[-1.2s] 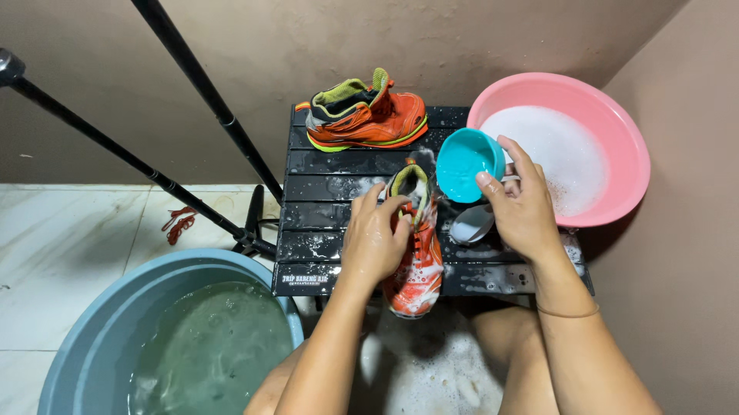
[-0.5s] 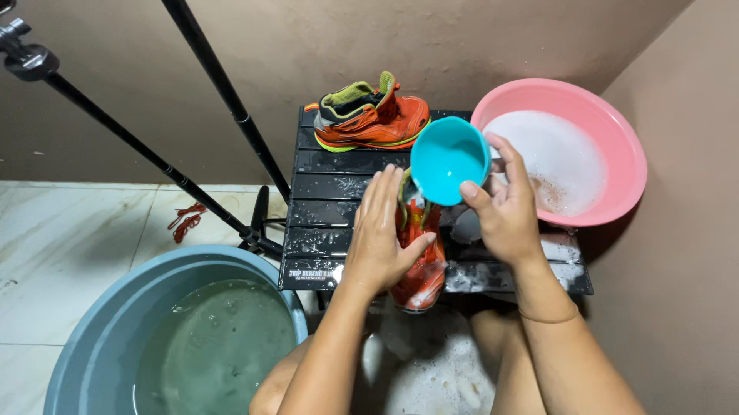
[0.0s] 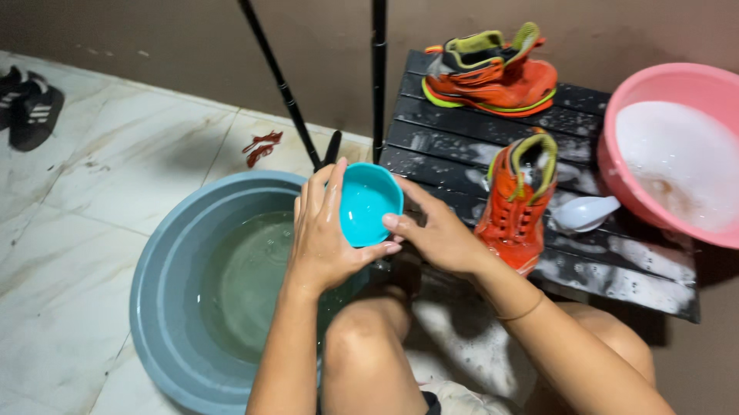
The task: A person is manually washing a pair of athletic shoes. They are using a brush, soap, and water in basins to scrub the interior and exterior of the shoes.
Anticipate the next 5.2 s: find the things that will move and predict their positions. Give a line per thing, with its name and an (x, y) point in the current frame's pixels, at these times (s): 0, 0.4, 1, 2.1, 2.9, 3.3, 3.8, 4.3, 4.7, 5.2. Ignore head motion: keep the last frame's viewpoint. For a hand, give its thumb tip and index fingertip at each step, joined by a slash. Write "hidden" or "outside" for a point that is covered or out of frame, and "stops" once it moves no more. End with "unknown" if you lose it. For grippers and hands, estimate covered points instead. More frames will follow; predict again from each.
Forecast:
teal plastic cup: (368, 204) (273, 289) (287, 319) (565, 149) (636, 127) (631, 127) (534, 149) (343, 223) (282, 309) (290, 306)
orange athletic shoe with green lining: (516, 205) (516, 205) (516, 205) (516, 205) (525, 220) (520, 221) (516, 211) stops
left hand: (400, 253)/(342, 161) (293, 312)/(261, 272) (298, 340)/(276, 305) (506, 173)/(504, 152) (545, 193)/(534, 148) (521, 189)/(511, 175) (529, 200)/(490, 103) (368, 257)/(325, 188) (282, 318)/(271, 296) (308, 326)/(278, 291)
right hand: (387, 215)/(387, 169) (316, 271)/(315, 253) (332, 276)/(326, 261) (598, 154)/(593, 123) (622, 151)/(675, 114) (583, 164)/(654, 117) (538, 173)/(570, 121) (353, 230)/(354, 198) (341, 254)/(332, 236) (347, 266)/(336, 255)

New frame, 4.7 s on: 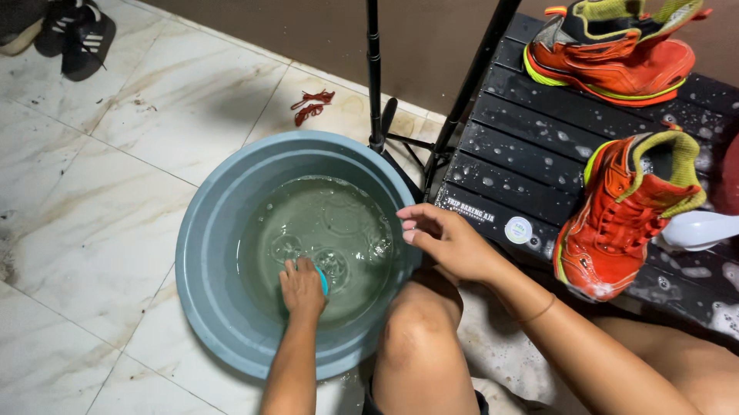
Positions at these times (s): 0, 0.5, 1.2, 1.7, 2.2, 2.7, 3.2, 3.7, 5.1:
teal plastic cup: (319, 280) (328, 278) (627, 185) outside outside outside outside outside outside
orange athletic shoe with green lining: (620, 213) (620, 213) (620, 213) (636, 216) (628, 222) (626, 221) (626, 223) (646, 222) (618, 151)
left hand: (317, 288)/(308, 264) (343, 300)/(316, 261) (631, 250)/(606, 105) (635, 302)/(595, 196) (665, 233)/(609, 151) (634, 255)/(591, 184) (602, 254)/(572, 207) (629, 307)/(594, 198) (568, 171)/(610, 169)
right hand: (406, 237)/(397, 216) (412, 251)/(401, 238) (633, 195)/(633, 148) outside outside outside outside (695, 227)/(709, 195) (717, 123)/(666, 139)

